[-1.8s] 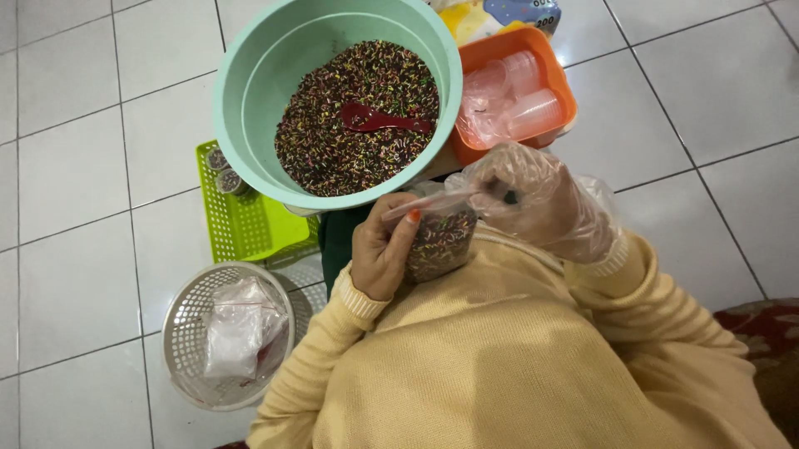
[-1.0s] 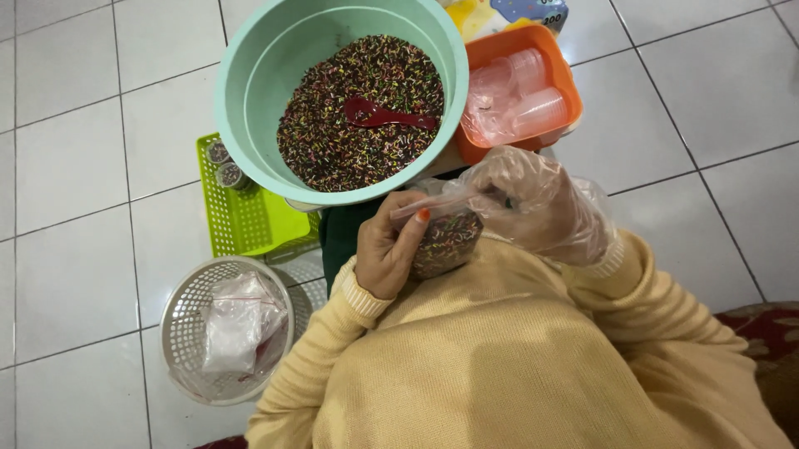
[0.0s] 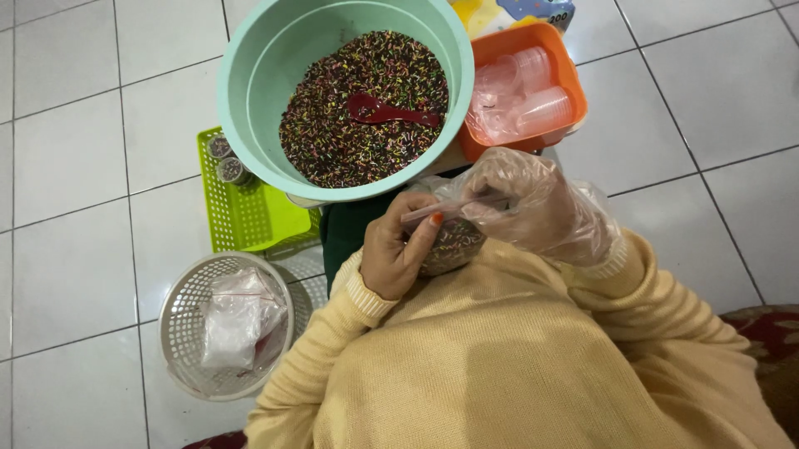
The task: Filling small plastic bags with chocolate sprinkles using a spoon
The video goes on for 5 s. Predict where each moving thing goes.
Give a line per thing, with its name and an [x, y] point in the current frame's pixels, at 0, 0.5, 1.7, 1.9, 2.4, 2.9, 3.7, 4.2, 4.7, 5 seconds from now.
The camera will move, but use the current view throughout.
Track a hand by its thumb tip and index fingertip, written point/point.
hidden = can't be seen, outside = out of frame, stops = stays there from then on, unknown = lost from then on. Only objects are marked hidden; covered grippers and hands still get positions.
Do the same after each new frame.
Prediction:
zip bag filled with sprinkles: [452, 241] [455, 241] [452, 244] [452, 244] [451, 247] [441, 238] [436, 254] [445, 258] [441, 253] [449, 249]
left hand: [435, 214]/[437, 206] [439, 217]/[437, 210] [440, 214]/[442, 208] [439, 215]/[440, 210] [444, 220]/[438, 211] [430, 221]/[429, 216] [428, 229]/[426, 218] [435, 247]/[439, 238] [432, 251]/[438, 245] [442, 245]/[441, 241]
right hand: [455, 196]/[467, 193] [459, 200]/[472, 197] [458, 195]/[468, 199] [452, 193]/[458, 202] [451, 193]/[453, 200] [426, 181]/[439, 182] [431, 210]/[442, 209] [440, 242]/[444, 234] [452, 226]/[453, 232] [457, 233]/[452, 228]

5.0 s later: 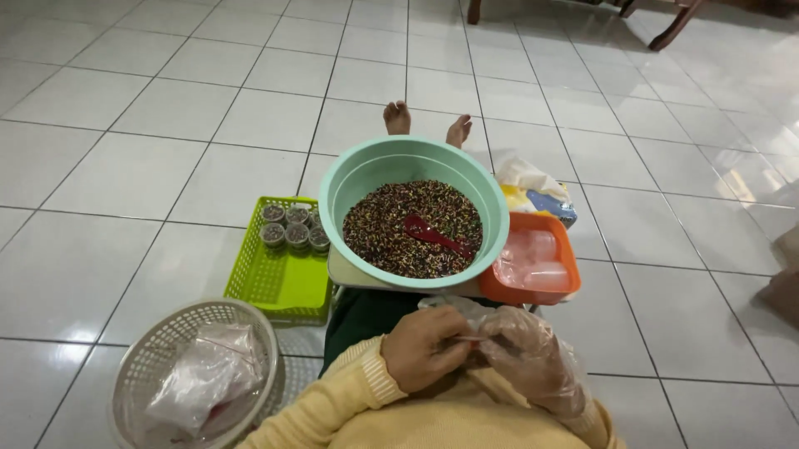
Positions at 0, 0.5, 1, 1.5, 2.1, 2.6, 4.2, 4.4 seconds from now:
zip bag filled with sprinkles: [473, 349] [472, 351] [475, 352] [472, 339] [450, 230] [434, 187] [417, 184] [418, 180]
left hand: [470, 343]/[469, 340] [475, 346]/[463, 345] [473, 348]/[463, 347] [464, 326]/[465, 324] [449, 191]/[448, 187] [429, 156]/[427, 154] [411, 149]/[408, 152] [409, 149]/[407, 150]
right hand: [482, 338]/[480, 333] [484, 341]/[481, 339] [484, 338]/[486, 341] [481, 317]/[478, 316] [459, 192]/[467, 192] [444, 143]/[447, 151] [436, 146]/[460, 117] [461, 140]/[463, 117]

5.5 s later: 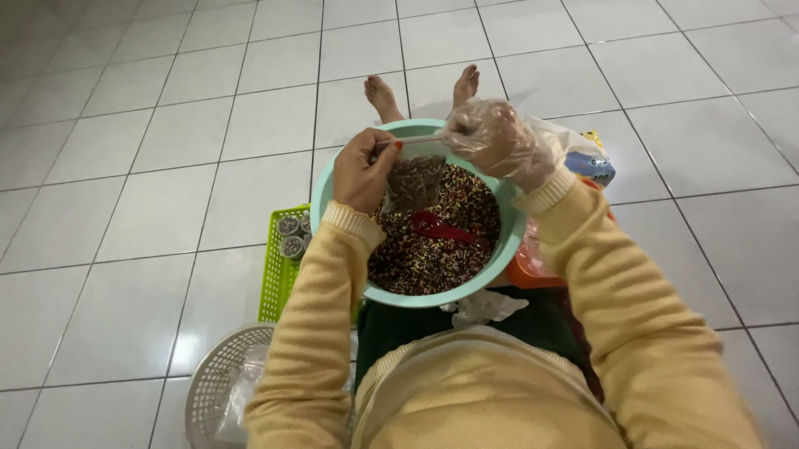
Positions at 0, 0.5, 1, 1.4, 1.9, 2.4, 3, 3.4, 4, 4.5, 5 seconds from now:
zip bag filled with sprinkles: [416, 176] [420, 175] [431, 179] [431, 173] [438, 168] [415, 173] [399, 179] [405, 193] [233, 227] [302, 256] [300, 268]
left hand: [396, 143]/[395, 145] [397, 143]/[397, 142] [401, 159]/[393, 164] [388, 167]/[385, 171] [412, 195]/[397, 154] [418, 207]/[403, 174] [422, 213]/[395, 174] [421, 211]/[394, 178] [239, 232]/[221, 219] [304, 264]/[294, 253] [298, 272]/[294, 262]
right hand: [450, 119]/[452, 113] [427, 134]/[436, 113] [434, 138]/[436, 91] [434, 142]/[438, 100] [465, 139]/[455, 135] [462, 110]/[456, 112] [423, 216]/[423, 198] [434, 212]/[435, 189] [472, 229]/[469, 206] [473, 215]/[468, 203] [470, 214]/[467, 203]

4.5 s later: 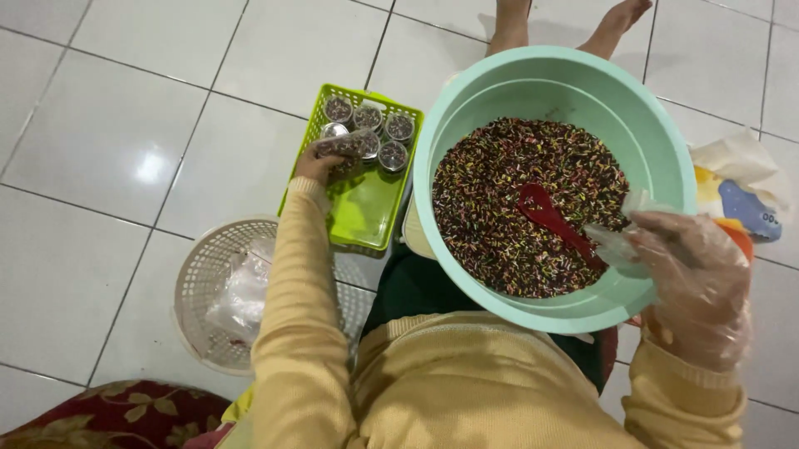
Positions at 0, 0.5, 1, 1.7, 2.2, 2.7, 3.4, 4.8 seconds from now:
zip bag filled with sprinkles: [342, 147] [334, 158] [339, 169] [328, 169] [332, 167] [346, 166] stops
left hand: [343, 159]/[334, 140] [331, 164]/[328, 149] [328, 170]/[333, 154] [318, 169]/[314, 150] [307, 166]/[297, 148] [351, 161]/[322, 130] [520, 232]/[514, 226] [531, 242]/[521, 233]
right hand: [640, 237]/[640, 218] [631, 231]/[634, 215] [622, 240]/[625, 221] [622, 240]/[627, 218] [627, 239]/[630, 220] [632, 231]/[630, 219] [632, 230]/[638, 223] [793, 266]/[791, 254]

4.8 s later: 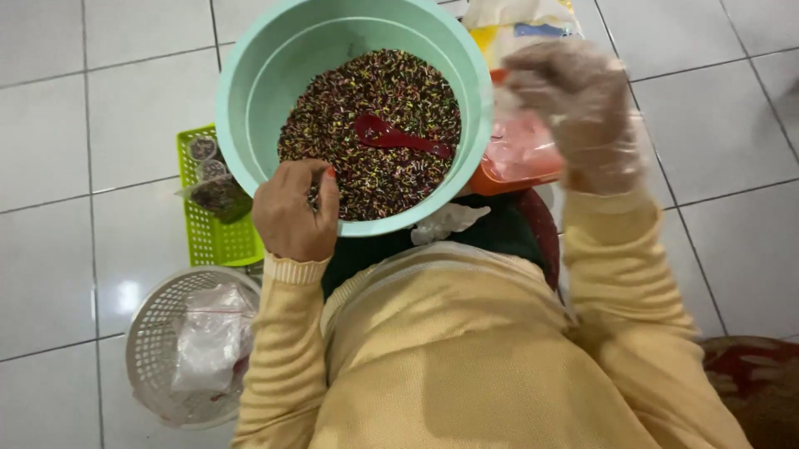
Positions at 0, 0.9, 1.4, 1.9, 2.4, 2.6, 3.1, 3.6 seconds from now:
empty clear zip bag: hidden hidden hidden hidden hidden [216, 334] [209, 150] [327, 43]
left hand: [328, 171]/[327, 170] [274, 187]/[274, 180] [107, 250]/[88, 248] [209, 262]/[193, 266] [177, 304]/[164, 310] [166, 314]/[159, 316] [130, 89]/[131, 91] [297, 6]/[296, 5]
right hand: [510, 76]/[502, 68] [516, 184]/[522, 171] [455, 176]/[456, 159] [421, 183]/[409, 166] [413, 186]/[408, 172] [415, 188]/[411, 180] [384, 92]/[380, 75] [332, 30]/[349, 57]

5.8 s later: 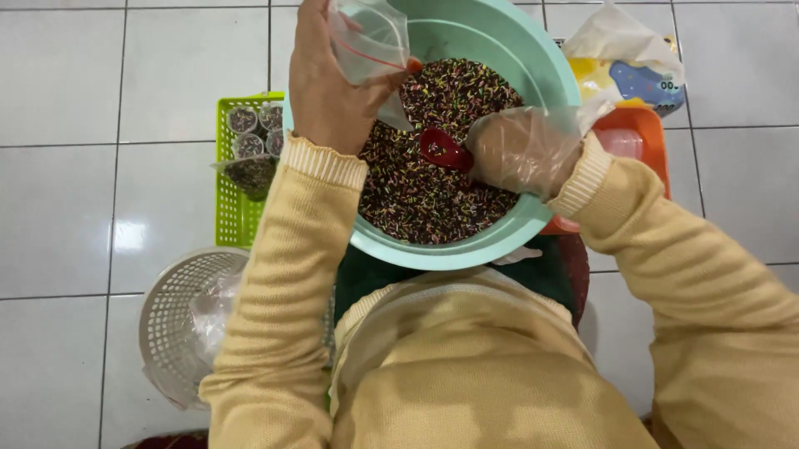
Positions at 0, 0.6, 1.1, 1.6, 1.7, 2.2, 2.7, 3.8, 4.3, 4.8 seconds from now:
empty clear zip bag: [372, 52] [371, 52] [373, 60] [355, 48] [351, 48] [368, 61] [421, 91] [406, 86] [411, 96] [414, 101]
red plastic spoon: [449, 151] [439, 63] [439, 121] [381, 94] [390, 98] [444, 124] [473, 146] [470, 110] [481, 101] [458, 64]
left hand: [425, 63]/outside [395, 65]/[339, 2] [398, 57]/[348, 15] [382, 49]/outside [381, 52]/outside [407, 60]/outside [433, 120]/[416, 33] [435, 100]/[391, 40] [424, 114]/[394, 58] [428, 114]/[400, 73]
right hand: [496, 139]/[487, 156] [507, 53]/[481, 55] [463, 81]/[477, 96] [397, 73]/[390, 80] [388, 91]/[385, 106] [478, 99]/[477, 117] [464, 82]/[462, 78] [560, 104]/[507, 90] [535, 82]/[512, 78] [560, 75]/[526, 34]

